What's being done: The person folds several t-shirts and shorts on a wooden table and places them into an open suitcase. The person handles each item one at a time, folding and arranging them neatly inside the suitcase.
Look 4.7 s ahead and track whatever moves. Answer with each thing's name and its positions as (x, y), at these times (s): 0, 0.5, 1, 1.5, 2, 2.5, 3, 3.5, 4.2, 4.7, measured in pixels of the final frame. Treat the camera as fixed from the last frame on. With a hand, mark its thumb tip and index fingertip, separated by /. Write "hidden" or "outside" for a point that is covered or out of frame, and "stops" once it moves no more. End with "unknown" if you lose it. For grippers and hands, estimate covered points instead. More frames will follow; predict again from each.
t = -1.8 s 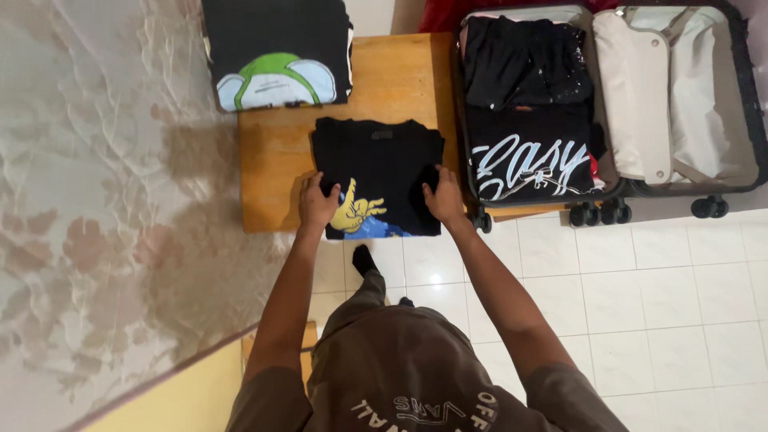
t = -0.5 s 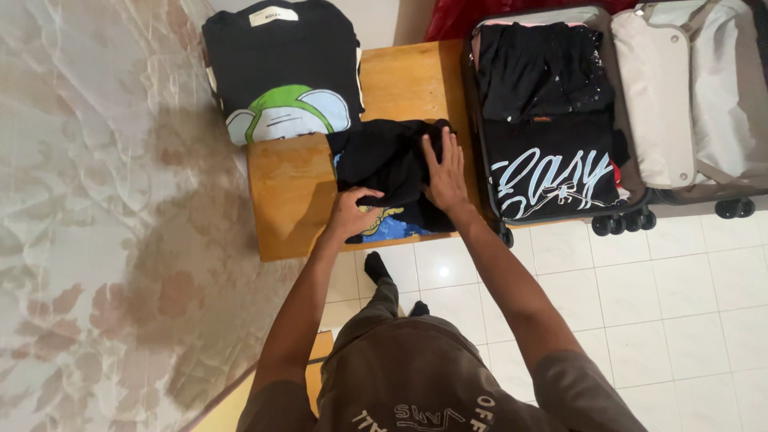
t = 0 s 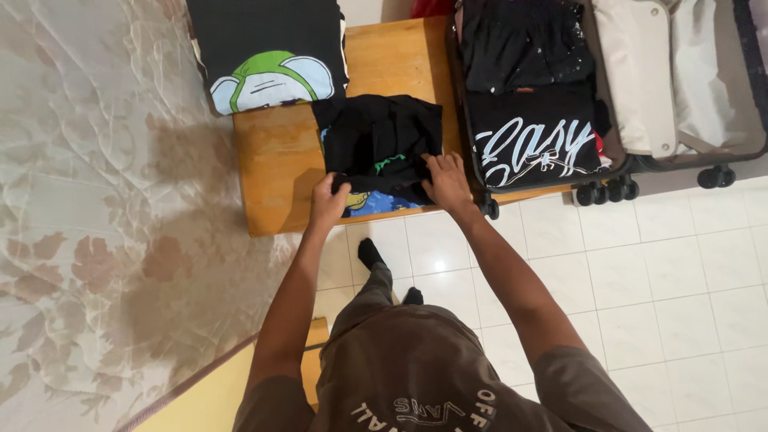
left hand: (347, 184)/(347, 179) (325, 142)/(319, 139) (341, 132)/(321, 123) (345, 144)/(335, 127) (334, 160)/(328, 141) (345, 177)/(345, 163) (346, 174)/(338, 148) (348, 170)/(347, 149) (360, 192)/(354, 158) (361, 188)/(352, 168)
right hand: (426, 183)/(423, 158) (412, 164)/(427, 124) (392, 138)/(414, 115) (405, 153)/(412, 126) (407, 165)/(412, 128) (403, 164)/(403, 138) (404, 160)/(398, 132) (406, 171)/(401, 141) (415, 187)/(408, 157) (413, 187)/(410, 159)

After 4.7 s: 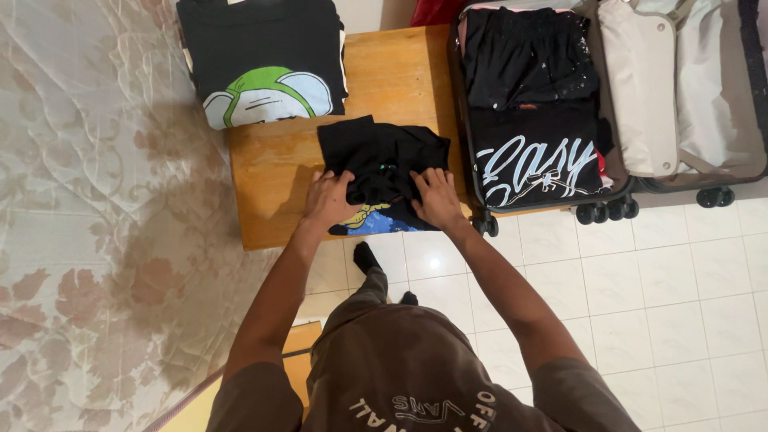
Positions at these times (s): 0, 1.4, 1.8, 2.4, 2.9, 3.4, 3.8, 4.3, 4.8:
black t-shirt with yellow and blue print: (385, 178) (387, 163) (386, 176) (392, 158) (390, 145) (388, 163) (388, 191) (389, 199) (386, 184)
left hand: (360, 201)/(352, 180) (361, 202)/(368, 179) (358, 230)/(373, 210) (363, 212)/(362, 175) (363, 185)/(362, 151) (368, 232)/(358, 192) (369, 267)/(362, 233) (364, 260)/(338, 243) (354, 212)/(335, 195)
right hand: (414, 201)/(411, 173) (416, 197)/(422, 165) (409, 225)/(410, 174) (418, 201)/(414, 176) (417, 179)/(414, 155) (405, 235)/(410, 191) (420, 257)/(414, 228) (422, 262)/(427, 220) (411, 220)/(423, 191)

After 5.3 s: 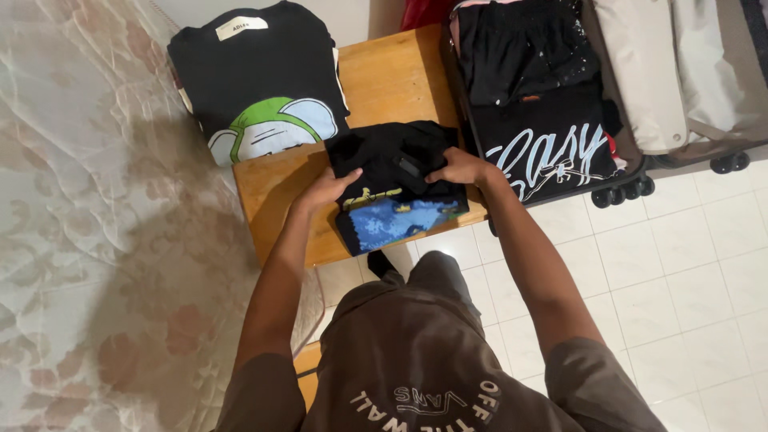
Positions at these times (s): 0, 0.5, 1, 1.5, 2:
left hand: (360, 171)/(347, 169) (364, 181)/(357, 163) (355, 152)/(337, 137) (357, 189)/(339, 187) (360, 187)/(353, 182)
right hand: (430, 181)/(434, 168) (420, 150)/(428, 135) (428, 134)/(452, 109) (437, 178)/(461, 165) (449, 178)/(457, 169)

